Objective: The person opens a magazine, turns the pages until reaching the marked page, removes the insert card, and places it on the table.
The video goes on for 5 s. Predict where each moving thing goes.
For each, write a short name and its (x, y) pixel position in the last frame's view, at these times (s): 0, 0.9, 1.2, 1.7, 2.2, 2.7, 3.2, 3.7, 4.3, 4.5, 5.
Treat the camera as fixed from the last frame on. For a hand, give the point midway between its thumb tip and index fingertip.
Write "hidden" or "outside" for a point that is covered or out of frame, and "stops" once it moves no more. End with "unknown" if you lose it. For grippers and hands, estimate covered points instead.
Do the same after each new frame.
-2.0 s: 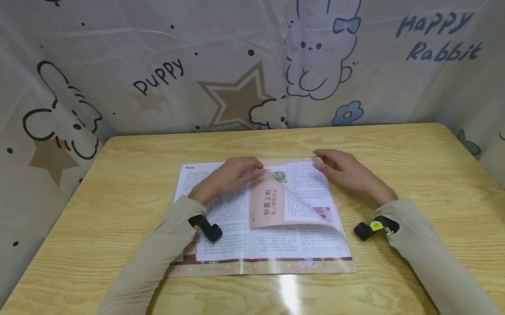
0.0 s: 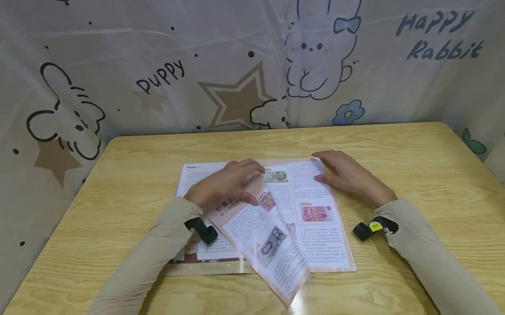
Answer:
left hand: (262, 187) (259, 192) (258, 191) (254, 189) (252, 192) (252, 193) (252, 194) (254, 193) (261, 179) stops

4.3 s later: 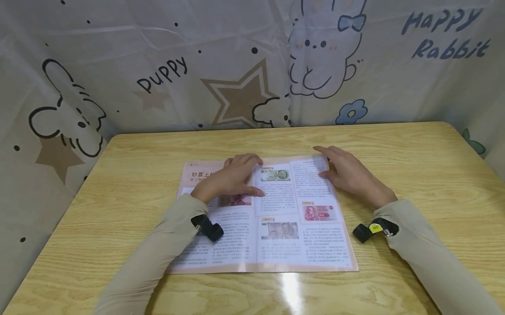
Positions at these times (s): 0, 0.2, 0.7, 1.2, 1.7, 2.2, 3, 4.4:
left hand: (263, 178) (266, 176) (266, 176) (265, 166) (265, 164) (263, 166) (268, 172) (264, 186)
right hand: (315, 161) (315, 162) (311, 156) (319, 143) (317, 146) (313, 155) (313, 159) (313, 161)

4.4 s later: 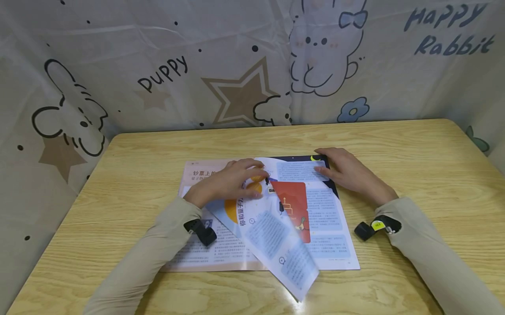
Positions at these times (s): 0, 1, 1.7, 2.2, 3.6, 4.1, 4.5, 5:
red birthday card: (292, 208) (292, 208) (292, 208) (292, 208) (292, 208) (292, 208) (284, 212) (282, 212)
left hand: (265, 185) (264, 191) (260, 190) (257, 190) (255, 192) (252, 190) (252, 197) (252, 198)

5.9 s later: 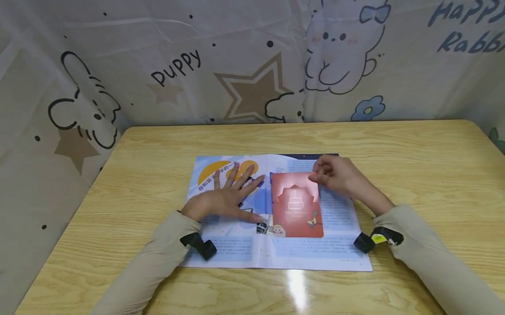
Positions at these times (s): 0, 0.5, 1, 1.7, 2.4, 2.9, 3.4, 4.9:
red birthday card: (297, 205) (302, 200) (309, 199) (321, 197) (333, 198) (345, 200) (365, 205) (392, 215)
right hand: (312, 176) (316, 172) (324, 170) (335, 168) (344, 168) (356, 171) (374, 175) (399, 183)

